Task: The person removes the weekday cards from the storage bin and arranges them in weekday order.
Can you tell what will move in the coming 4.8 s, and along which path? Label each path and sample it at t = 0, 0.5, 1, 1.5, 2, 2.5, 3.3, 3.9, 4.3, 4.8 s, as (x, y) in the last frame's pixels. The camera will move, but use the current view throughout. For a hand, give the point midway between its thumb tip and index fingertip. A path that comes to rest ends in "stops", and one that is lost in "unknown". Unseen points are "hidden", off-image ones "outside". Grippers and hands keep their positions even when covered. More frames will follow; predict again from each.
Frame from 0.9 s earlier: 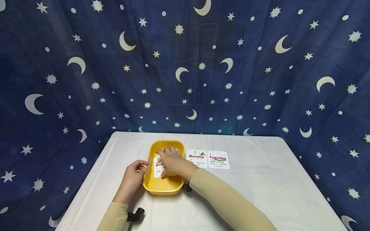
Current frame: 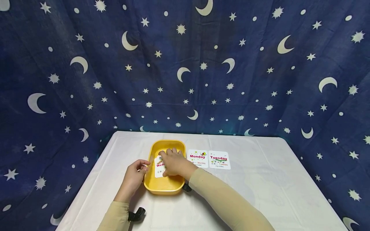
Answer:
Wednesday flashcard: (164, 166) (163, 166) (163, 166) (163, 166) (164, 166) (165, 165) (167, 165) (168, 166) (167, 167) (171, 165)
right hand: (161, 166) (161, 166) (161, 165) (161, 165) (163, 164) (165, 161) (169, 161) (170, 157) (170, 157) (175, 154)

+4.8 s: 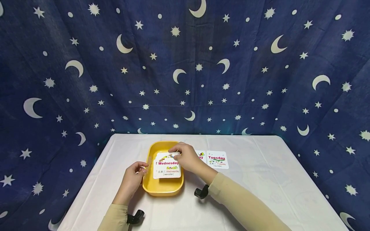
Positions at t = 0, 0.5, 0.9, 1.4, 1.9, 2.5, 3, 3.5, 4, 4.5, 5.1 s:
Wednesday flashcard: (169, 166) (177, 164) (185, 162) (197, 163) (211, 164) (223, 166) (231, 165) (237, 163) (238, 160) stops
right hand: (172, 155) (181, 153) (190, 152) (203, 154) (217, 156) (228, 157) (236, 157) (241, 155) stops

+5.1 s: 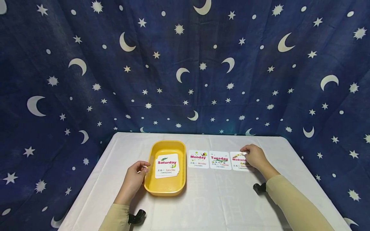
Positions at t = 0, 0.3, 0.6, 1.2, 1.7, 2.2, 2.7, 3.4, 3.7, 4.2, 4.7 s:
right hand: (246, 155) (246, 155) (246, 154) (246, 152) (241, 151) (234, 152) (223, 153) (205, 159) (198, 163) (188, 164) (180, 163)

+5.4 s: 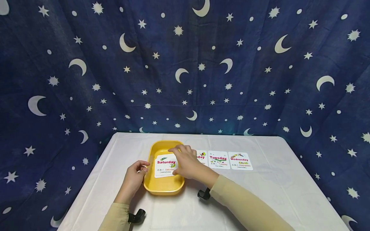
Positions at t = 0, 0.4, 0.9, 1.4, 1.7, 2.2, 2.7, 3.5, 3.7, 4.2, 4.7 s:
right hand: (171, 163) (167, 165) (163, 166) (163, 166) (164, 166) (164, 167) (164, 166) (165, 162) (166, 159) (168, 158) (170, 156)

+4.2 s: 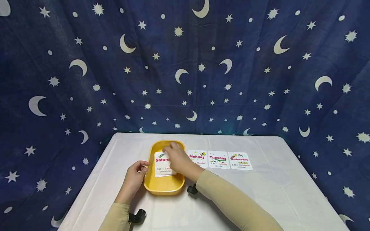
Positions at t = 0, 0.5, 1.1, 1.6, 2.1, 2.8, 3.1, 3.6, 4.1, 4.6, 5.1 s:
Saturday flashcard: (165, 163) (166, 164) (166, 163) (168, 161) (174, 159) (191, 159) (199, 162) (213, 167) (227, 174) (236, 178) (242, 180)
right hand: (168, 158) (170, 156) (171, 155) (174, 153) (181, 150) (198, 151) (206, 153) (221, 159) (234, 166) (242, 170) (248, 172)

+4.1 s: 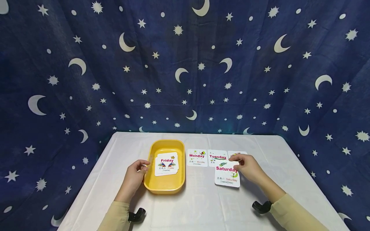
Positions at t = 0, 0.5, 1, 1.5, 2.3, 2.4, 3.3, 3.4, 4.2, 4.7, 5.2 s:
Saturday flashcard: (227, 173) (236, 177) (242, 179) (245, 180) stops
right hand: (234, 165) (242, 169) (248, 171) (251, 174) (250, 169) (249, 167) (214, 159) (210, 159) (184, 155) (170, 157) (164, 160)

